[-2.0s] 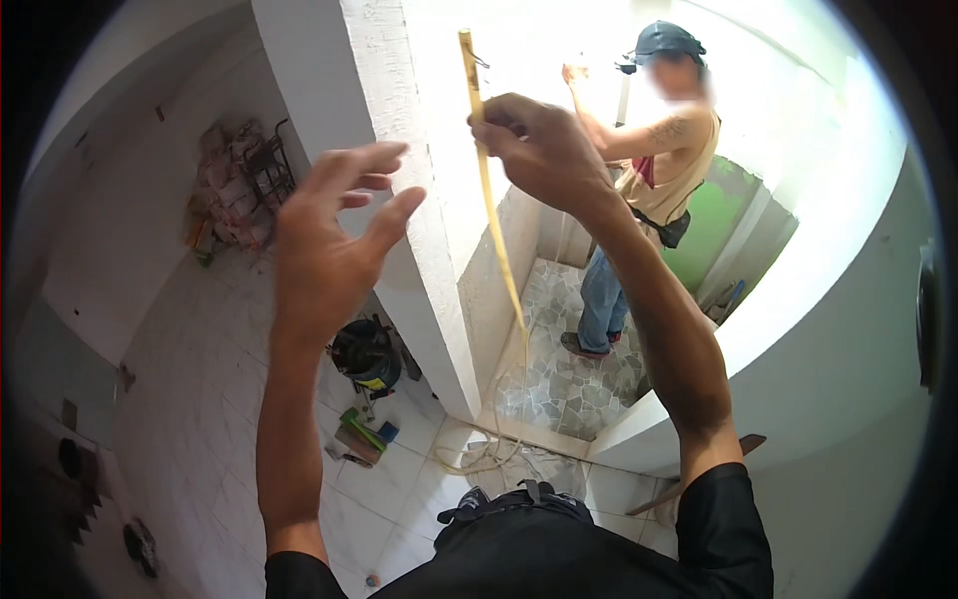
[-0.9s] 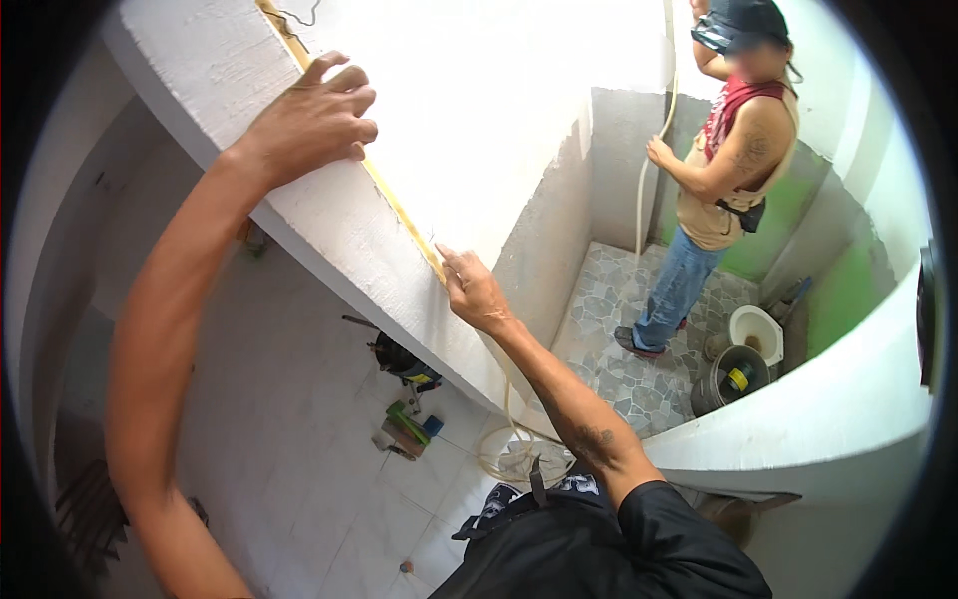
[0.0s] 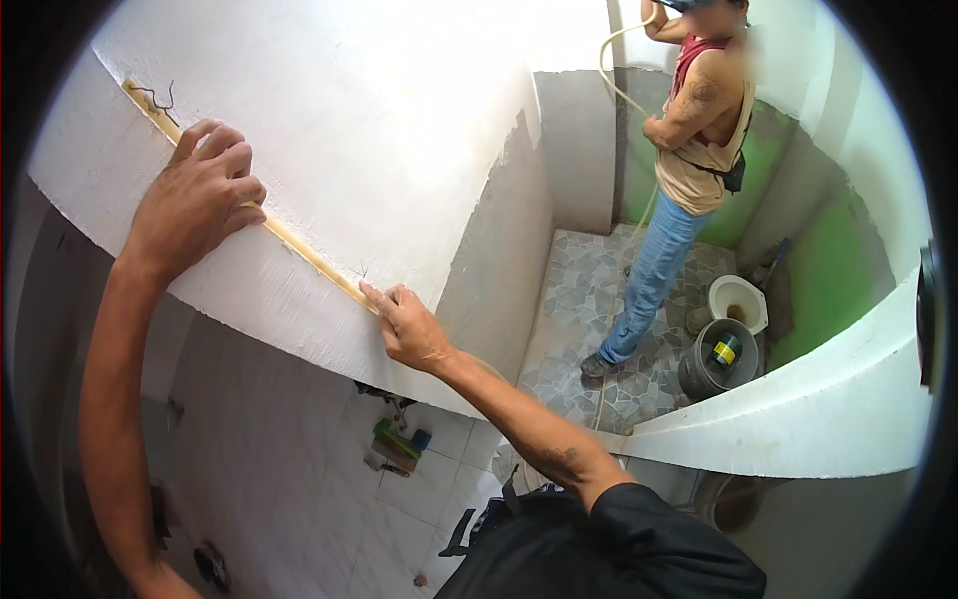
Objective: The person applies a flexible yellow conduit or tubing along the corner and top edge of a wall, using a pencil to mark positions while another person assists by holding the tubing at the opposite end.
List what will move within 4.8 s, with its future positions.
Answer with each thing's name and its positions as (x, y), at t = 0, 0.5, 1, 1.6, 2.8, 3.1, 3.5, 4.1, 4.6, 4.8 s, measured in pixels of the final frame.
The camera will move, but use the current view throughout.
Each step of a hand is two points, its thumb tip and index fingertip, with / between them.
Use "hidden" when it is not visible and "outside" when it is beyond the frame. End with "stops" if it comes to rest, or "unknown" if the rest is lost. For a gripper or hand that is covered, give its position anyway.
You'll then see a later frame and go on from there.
yellow flexible tubing: (317, 262) (324, 257) (323, 241) (326, 239) (364, 263) (373, 262) (392, 273) (373, 257) (363, 240) (365, 241)
left hand: (253, 217)/(251, 198) (266, 204)/(256, 192) (260, 179)/(250, 165) (258, 168)/(254, 152) (265, 168)/(259, 164) (267, 155)/(260, 151) (257, 149)/(251, 149) (258, 148)/(255, 147) (249, 122)/(245, 122) (244, 120)/(241, 119)
right hand: (388, 321)/(361, 284) (388, 308)/(370, 280) (389, 301)/(387, 290) (392, 300)/(392, 292) (455, 346)/(455, 341) (478, 349)/(478, 344) (533, 392)/(535, 391) (480, 340)/(482, 331) (438, 305)/(437, 295) (442, 309)/(441, 303)

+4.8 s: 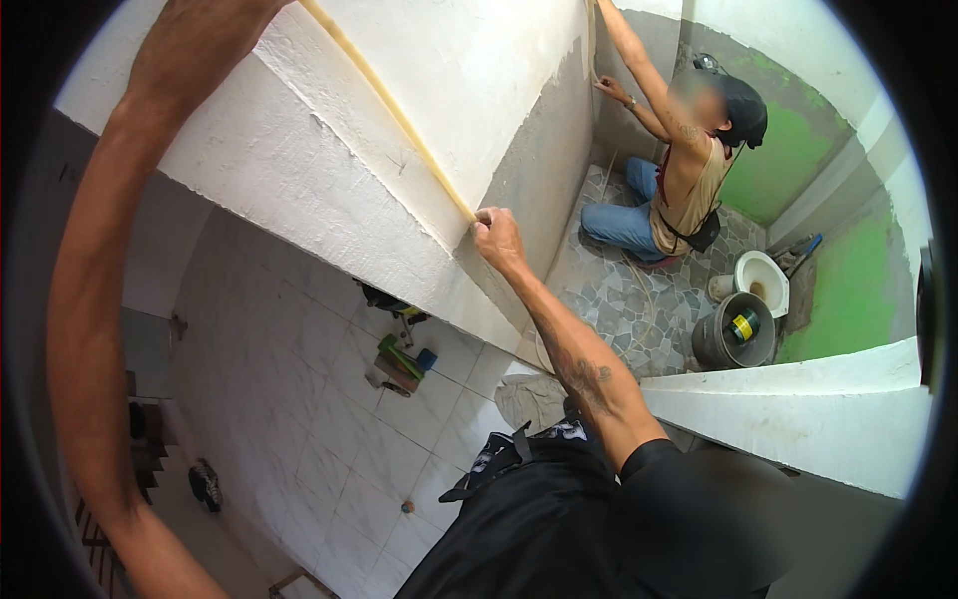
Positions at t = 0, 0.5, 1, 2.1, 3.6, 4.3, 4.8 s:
yellow flexible tubing: (410, 133) (391, 113) (371, 105) (398, 133) (404, 129) (395, 129) (405, 140)
left hand: outside (310, 3)/outside (310, 23)/(301, 17) (312, 18)/outside (303, 10)/outside outside outside
right hand: (478, 224)/(478, 217) (472, 221)/(472, 215) (451, 203)/(451, 198) (473, 226)/(473, 217) (454, 230)/(453, 218) (442, 214)/(441, 206) (434, 195)/(433, 186)

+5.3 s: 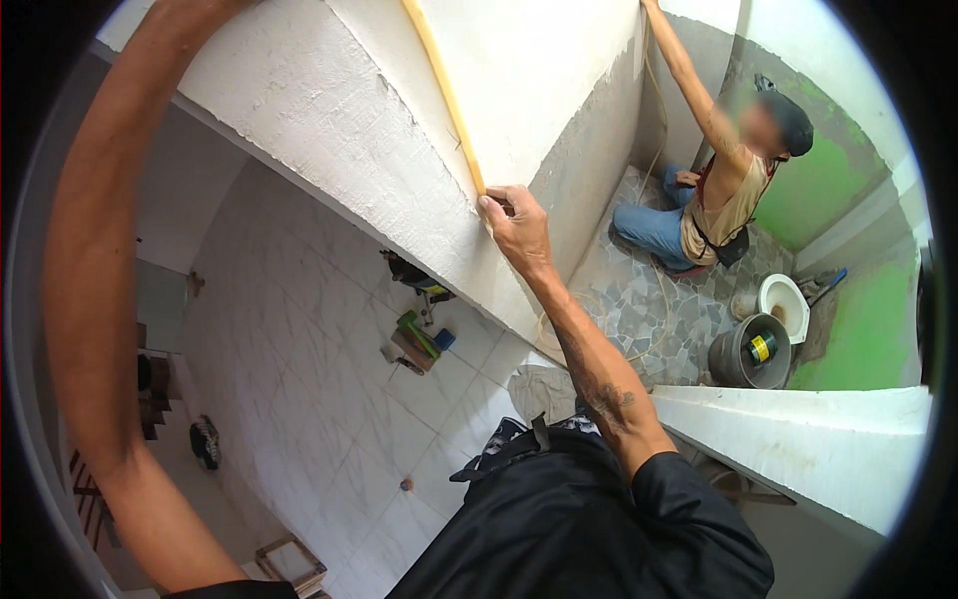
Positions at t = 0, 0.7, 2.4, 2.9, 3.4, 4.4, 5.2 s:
yellow flexible tubing: (455, 115) (436, 107) (425, 103) (418, 108) (435, 108) (410, 98) (420, 78)
right hand: (486, 198)/(488, 191) (458, 170)/(461, 161) (467, 184)/(468, 178) (459, 185)/(462, 177) (474, 189)/(477, 181) (472, 205)/(476, 195) (467, 173)/(471, 164)

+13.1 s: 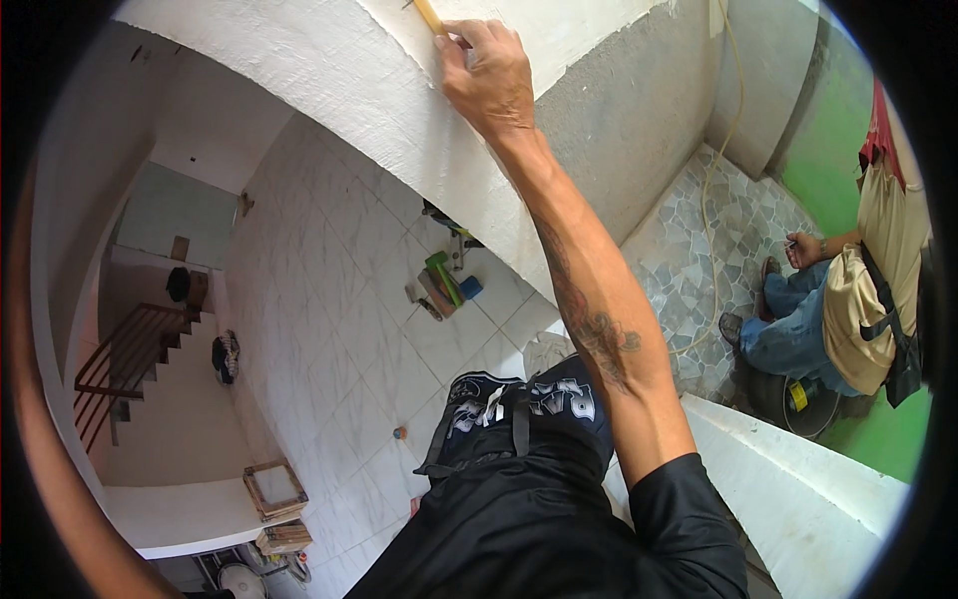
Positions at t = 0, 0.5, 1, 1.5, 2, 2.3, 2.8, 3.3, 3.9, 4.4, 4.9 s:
yellow flexible tubing: (427, 13) (426, 12) outside outside outside outside outside outside stops
right hand: (442, 41)/(446, 31) (441, 42)/(446, 33) (445, 51)/(452, 40) (455, 68)/(459, 60) (455, 75)/(460, 65) (451, 79)/(456, 69) (450, 82)/(454, 71) (447, 84)/(451, 73) stops

